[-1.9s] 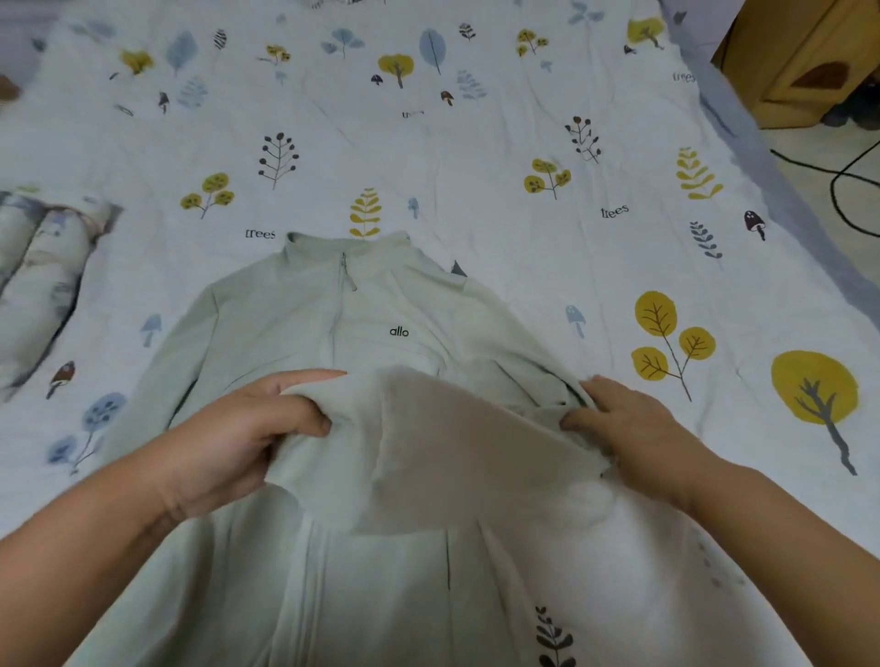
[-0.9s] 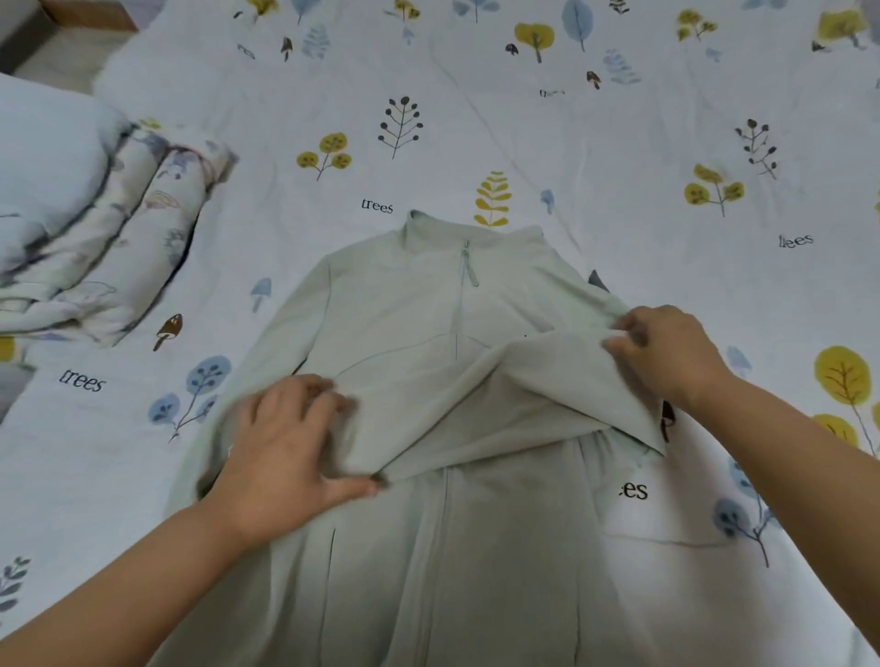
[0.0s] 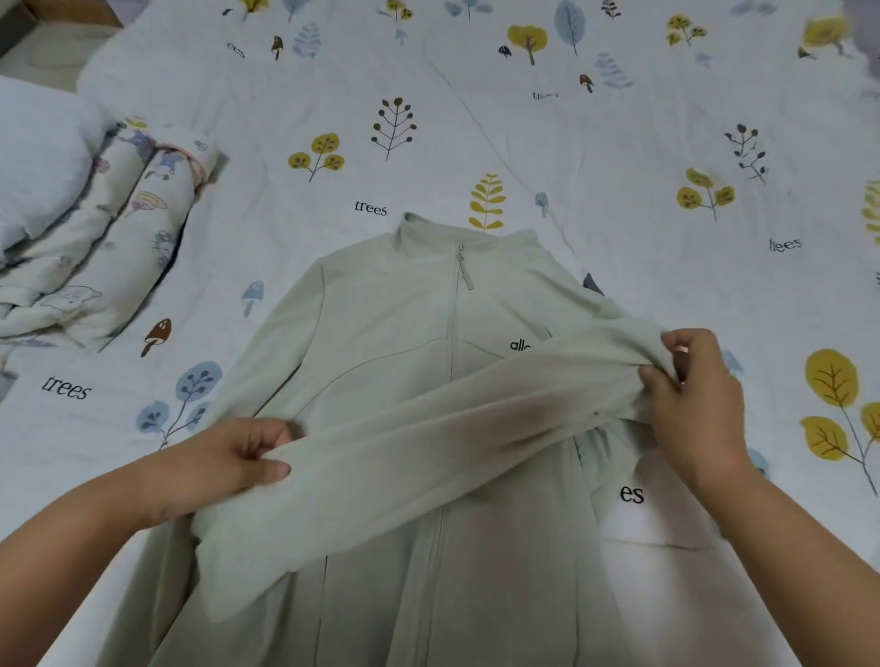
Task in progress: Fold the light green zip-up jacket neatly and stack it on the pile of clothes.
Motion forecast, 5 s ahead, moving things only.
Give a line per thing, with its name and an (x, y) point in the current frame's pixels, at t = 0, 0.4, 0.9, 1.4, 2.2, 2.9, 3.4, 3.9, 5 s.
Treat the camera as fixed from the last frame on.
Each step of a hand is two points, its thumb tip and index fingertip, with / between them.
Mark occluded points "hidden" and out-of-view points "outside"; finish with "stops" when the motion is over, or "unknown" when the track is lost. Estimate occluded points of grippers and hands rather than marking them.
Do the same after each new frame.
light green zip-up jacket: (440, 447) (442, 450) (421, 457) (428, 497) (424, 546) (427, 579) (421, 563) (349, 596) (419, 529)
left hand: (297, 477)/(277, 476) (324, 504)/(289, 509) (290, 523)/(273, 507) (270, 527)/(262, 492) outside outside (105, 659)/outside (17, 557)/(1, 584) (274, 414)/(241, 420)
right hand: (646, 365)/(655, 345) (621, 347)/(610, 315) (544, 318)/(576, 268) (592, 506)/(584, 456) outside outside (405, 548)/(434, 475) outside/(63, 609) (462, 616)/(473, 631)

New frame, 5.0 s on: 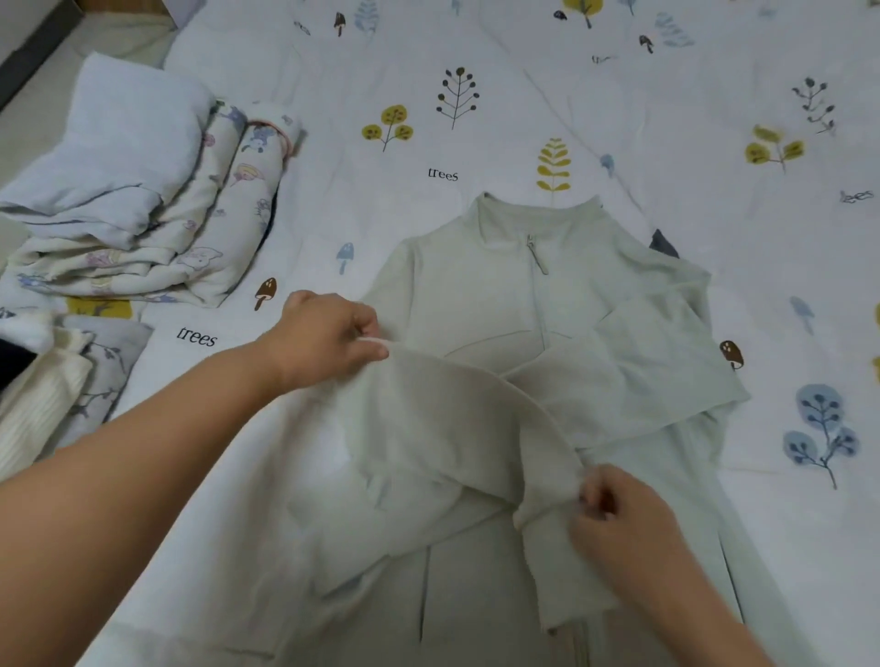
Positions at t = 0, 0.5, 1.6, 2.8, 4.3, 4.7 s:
light green zip-up jacket: (536, 440) (536, 435) (536, 427) (539, 475) (545, 331) (536, 315)
left hand: (397, 348)/(372, 351) (422, 300)/(436, 295) (462, 341)/(437, 287) outside/(390, 599) (328, 210)/(322, 241) (382, 187)/(341, 169)
right hand: (574, 514)/(593, 519) (684, 543)/(688, 547) (599, 480)/(611, 441) outside/(688, 634) (770, 259)/(759, 258) (720, 203)/(767, 174)

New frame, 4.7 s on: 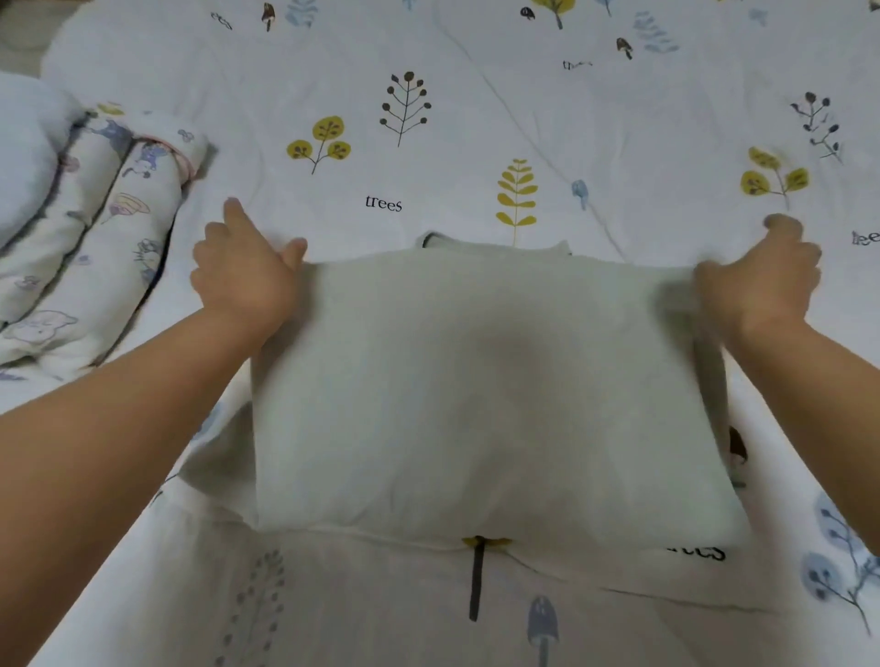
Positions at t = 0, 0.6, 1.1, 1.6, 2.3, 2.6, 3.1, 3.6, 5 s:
light green zip-up jacket: (488, 392) (483, 383) (492, 380) (470, 387) (352, 377) (374, 379) (371, 386) (357, 413) outside
left hand: (290, 232)/(238, 207) (424, 354)/(407, 296) (498, 436)/(495, 364) (480, 328)/(491, 307) (288, 301)/(246, 247) (364, 371)/(341, 311) (312, 350)/(294, 363) (311, 391)/(316, 356) unknown
right hand: (710, 255)/(766, 218) (538, 356)/(557, 305) (659, 435)/(682, 445) (604, 389)/(606, 350) (323, 367)/(333, 319) (374, 398)/(414, 341) (436, 368)/(485, 363) (431, 395)/(430, 358) outside

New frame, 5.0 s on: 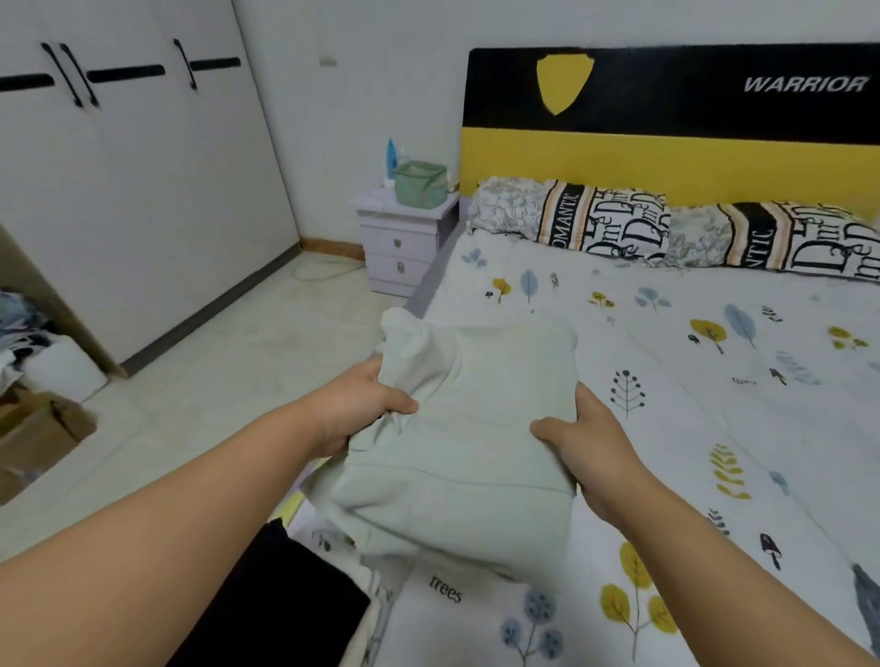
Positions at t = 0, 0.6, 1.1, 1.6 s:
light green zip-up jacket: (461, 440) (415, 414) (418, 426) (416, 424)
left hand: (416, 408)/(431, 376) (382, 400)/(387, 379) (410, 410)/(411, 385) (406, 410)/(404, 387)
right hand: (534, 424)/(530, 391) (459, 405)/(466, 384) (412, 421)/(426, 398) (413, 422)/(424, 399)

